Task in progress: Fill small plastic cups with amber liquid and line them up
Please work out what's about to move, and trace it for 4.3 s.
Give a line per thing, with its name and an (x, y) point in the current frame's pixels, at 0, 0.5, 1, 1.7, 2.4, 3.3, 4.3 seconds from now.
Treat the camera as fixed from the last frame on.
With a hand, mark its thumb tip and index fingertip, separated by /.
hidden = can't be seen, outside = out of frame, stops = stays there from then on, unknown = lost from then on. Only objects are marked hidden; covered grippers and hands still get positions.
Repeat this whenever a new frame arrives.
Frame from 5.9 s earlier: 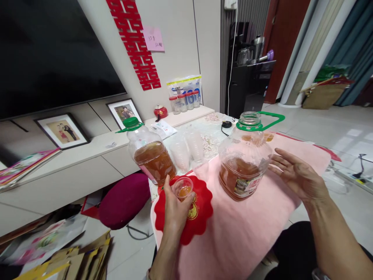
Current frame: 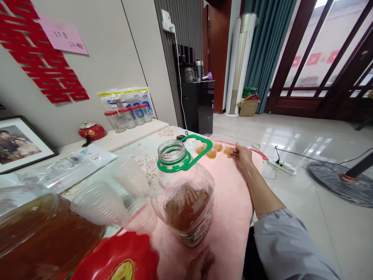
small clear plastic cup: (140, 217) (140, 217) hidden hidden (150, 208) (153, 213) (123, 257)
right hand: (235, 142)/(233, 144) (246, 139)/(242, 142) (215, 168)/(209, 166) (216, 207)/(197, 179) stops

